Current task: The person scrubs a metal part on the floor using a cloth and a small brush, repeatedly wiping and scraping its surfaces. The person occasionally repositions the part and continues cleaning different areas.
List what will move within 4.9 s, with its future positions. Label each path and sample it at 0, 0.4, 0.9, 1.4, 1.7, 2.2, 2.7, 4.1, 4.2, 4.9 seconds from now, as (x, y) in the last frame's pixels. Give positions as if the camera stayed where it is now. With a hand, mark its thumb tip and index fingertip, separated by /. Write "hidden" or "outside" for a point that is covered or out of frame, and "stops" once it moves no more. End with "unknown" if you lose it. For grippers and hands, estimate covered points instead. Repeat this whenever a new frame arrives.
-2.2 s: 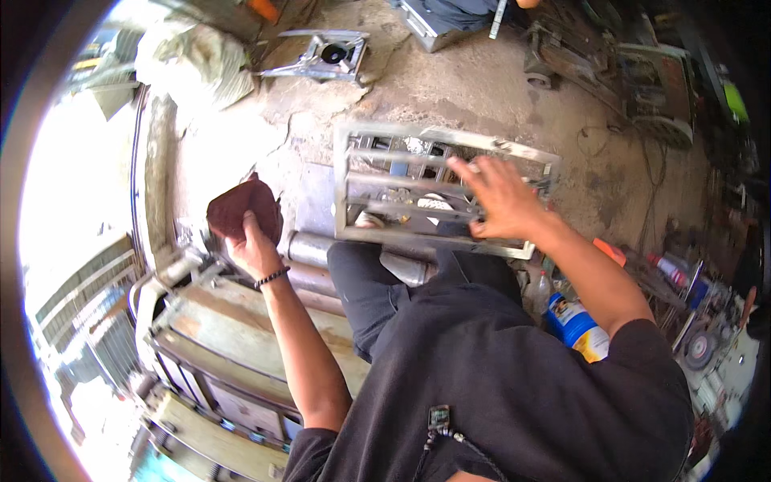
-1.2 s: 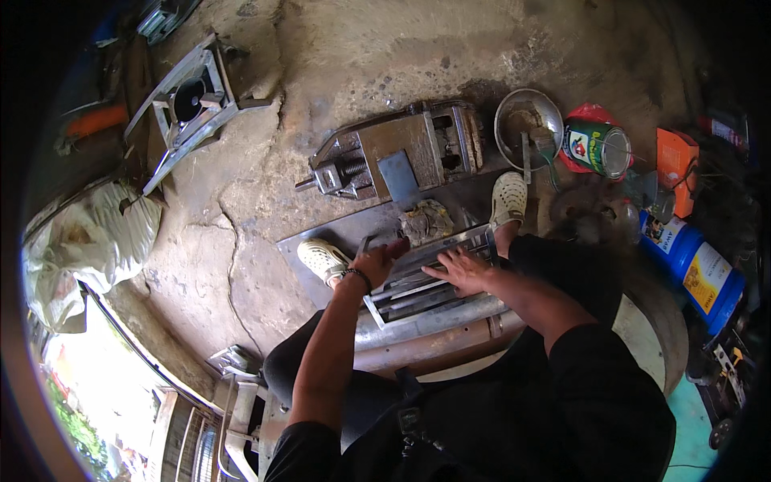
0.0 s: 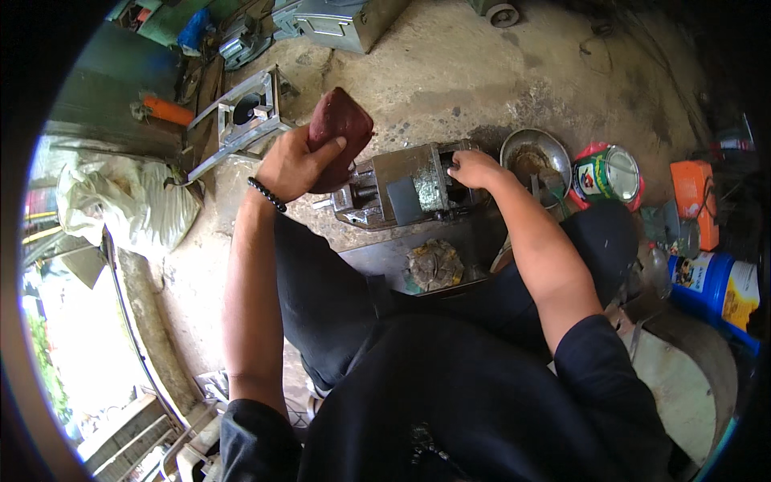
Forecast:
maroon abrasive cloth sheet: (341, 135) (291, 146) (302, 170) (317, 181) (272, 182) (307, 216) (306, 212) (304, 187) (304, 188) (304, 179)
heavy metal machine vise: (404, 187) (404, 187) (404, 187) (404, 187) (404, 187) (412, 193) (411, 197) (398, 157) stops
small gray sandpaper piece: (405, 200) (405, 200) (406, 194) (387, 155) stops
left hand: (341, 141)/(328, 143) (286, 141)/(280, 138) (287, 176)/(302, 166) (309, 178)/(296, 187) (267, 170)/(269, 182) (294, 207)/(306, 201) (293, 198)/(300, 199) (299, 181)/(308, 193) (298, 184)/(310, 193) (305, 175)/(305, 188)
right hand: (451, 174)/(460, 166) (429, 189)/(432, 163) (394, 236)/(399, 202) (412, 213)/(417, 185) (514, 192)/(507, 207) (500, 184)/(500, 202) (497, 196)/(493, 204) (458, 146)/(476, 130) (458, 146)/(474, 136) (460, 152)/(475, 143)

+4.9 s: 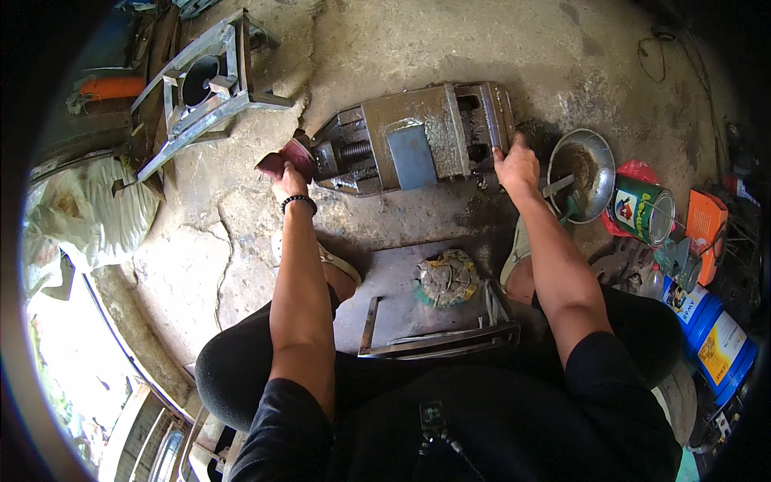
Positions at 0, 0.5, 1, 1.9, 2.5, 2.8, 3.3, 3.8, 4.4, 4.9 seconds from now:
maroon abrasive cloth sheet: (287, 161) (257, 148) (219, 233) (317, 191) (636, 225) hidden hidden hidden hidden hidden
small gray sandpaper piece: (411, 157) (411, 157) (411, 157) (411, 157) (411, 157) (411, 157) (411, 157) (403, 147) (379, 88) (389, 130)
left hand: (288, 158)/(288, 170) (250, 141)/(242, 146) (203, 220)/(190, 210) (295, 170)/(321, 166) (253, 223)/(241, 186) (229, 239)/(222, 205) (269, 274)/(251, 224) (279, 334)/(246, 267) (275, 377)/(249, 301) (288, 370)/(245, 293)
right hand: (497, 149)/(517, 139) (493, 149)/(523, 133) (429, 222)/(434, 192) (411, 194)/(376, 195) (631, 218)/(635, 212) (613, 255)/(614, 250) (620, 206)/(623, 182) (394, 172)/(411, 124) (355, 146)/(380, 90) (362, 181)/(385, 126)

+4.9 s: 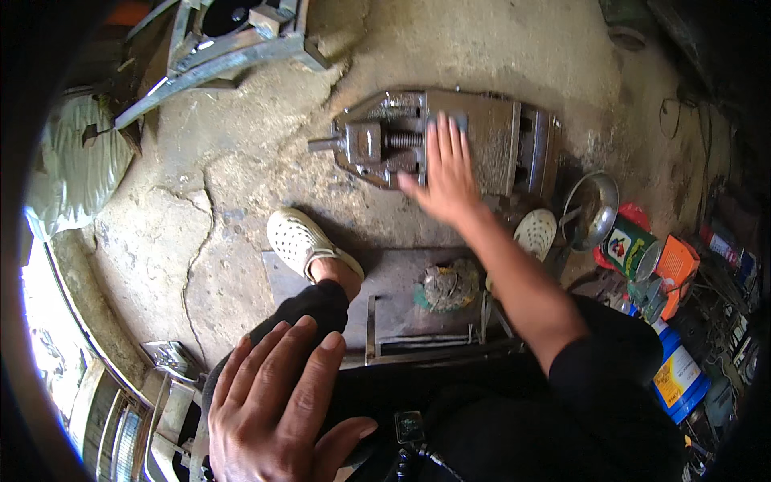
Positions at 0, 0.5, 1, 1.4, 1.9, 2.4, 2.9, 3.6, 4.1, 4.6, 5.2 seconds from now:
small gray sandpaper piece: (447, 130) (441, 140) (440, 89) (454, 92) (471, 166) (455, 89) (444, 147) (452, 149) (483, 137) (503, 110) (519, 126)
left hand: (394, 432)/(316, 337) (406, 443)/(334, 344) (400, 432)/(328, 342) (400, 431)/(347, 340) (403, 430)/(343, 345) (409, 425)/(351, 341) (400, 426)/(338, 340) (399, 437)/(337, 343) (392, 429)/(352, 336) (382, 431)/(337, 343) (388, 426)/(343, 332)
right hand: (400, 176)/(437, 122) (394, 191)/(426, 133) (391, 146)/(431, 96) (407, 146)/(442, 95) (424, 196)/(458, 140) (403, 147)/(445, 94) (393, 199)/(430, 138) (404, 199)/(439, 141) (435, 185)/(471, 128) (451, 160)/(491, 113) (466, 169)/(514, 125)

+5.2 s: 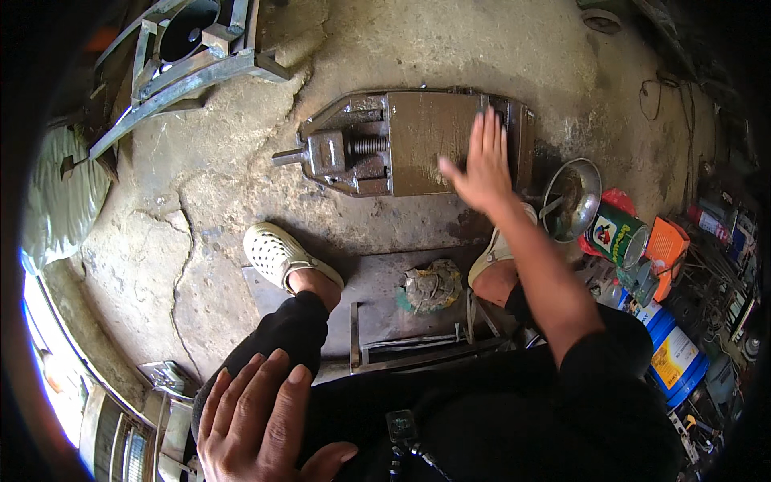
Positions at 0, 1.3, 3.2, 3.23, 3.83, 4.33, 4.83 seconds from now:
small gray sandpaper piece: (489, 120) (474, 167) (455, 111) (431, 108) (409, 147) (410, 141) (459, 120)
left hand: (357, 445)/(299, 359) (348, 455)/(286, 373) (342, 452)/(270, 365) (344, 455)/(271, 368) (353, 462)/(267, 367) (347, 453)/(274, 363) (359, 452)/(275, 358)
right hand: (437, 169)/(484, 120) (427, 197)/(465, 149) (395, 156)/(445, 107) (385, 162)/(429, 109) (363, 202)/(395, 135) (365, 205)/(392, 135) (402, 192)/(445, 129)

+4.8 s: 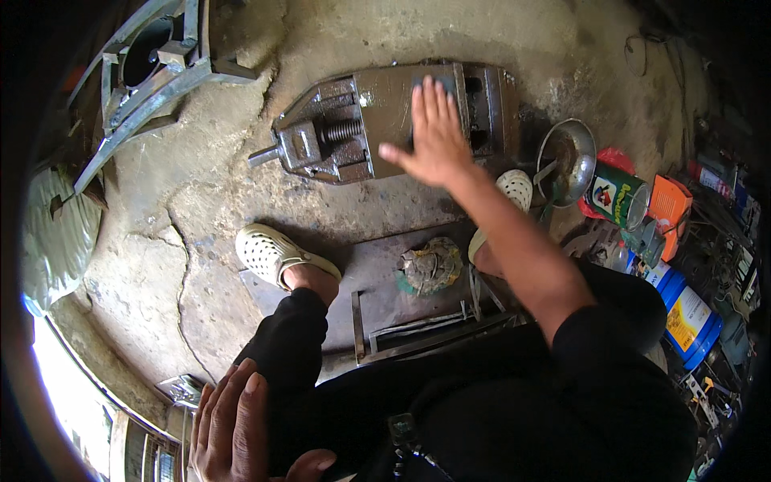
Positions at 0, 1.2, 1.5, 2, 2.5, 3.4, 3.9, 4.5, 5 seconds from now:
small gray sandpaper piece: (434, 92) (442, 142) (443, 139) (433, 153) (430, 136) (435, 135) (438, 146) (426, 68) (424, 108)
left hand: (348, 452)/(252, 362) (374, 462)/(282, 373) (369, 460)/(280, 376) unknown
right hand: (385, 173)/(421, 103) (399, 192)/(423, 135) (400, 163)/(432, 124) (396, 162)/(443, 107) (407, 157)/(442, 113) (399, 158)/(436, 106) (402, 162)/(441, 112) (394, 122)/(436, 72) (388, 144)/(431, 91)

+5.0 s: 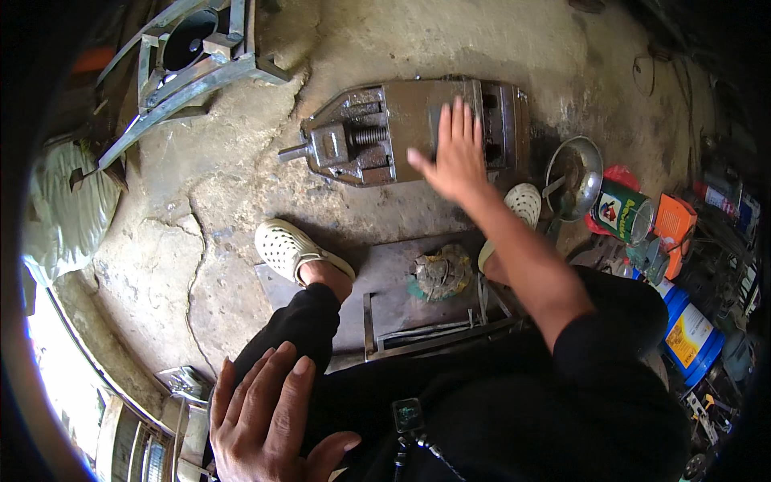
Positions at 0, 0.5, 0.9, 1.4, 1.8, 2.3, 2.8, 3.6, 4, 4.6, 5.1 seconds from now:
small gray sandpaper piece: (443, 120) (422, 160) (414, 160) (397, 103) (405, 111) (404, 164) (398, 113) hidden hidden (440, 146) (429, 151)
left hand: (375, 447)/(291, 353) (360, 456)/(277, 367) (363, 467)/(280, 377) (361, 460)/(282, 376) (365, 458)/(290, 374) (358, 459)/(296, 373) (356, 455)/(291, 367) (376, 456)/(304, 362) (364, 441)/(289, 351) (361, 433)/(283, 347) (369, 443)/(291, 348)
right hand: (409, 152)/(451, 105) (386, 182)/(424, 128) (376, 184)/(413, 127) (373, 167)/(400, 105) (389, 176)/(403, 110) (405, 204)/(405, 135) (390, 150)/(411, 87) (387, 144)/(425, 96) (392, 163)/(427, 113) (399, 176)/(436, 129) (417, 186)/(435, 138)

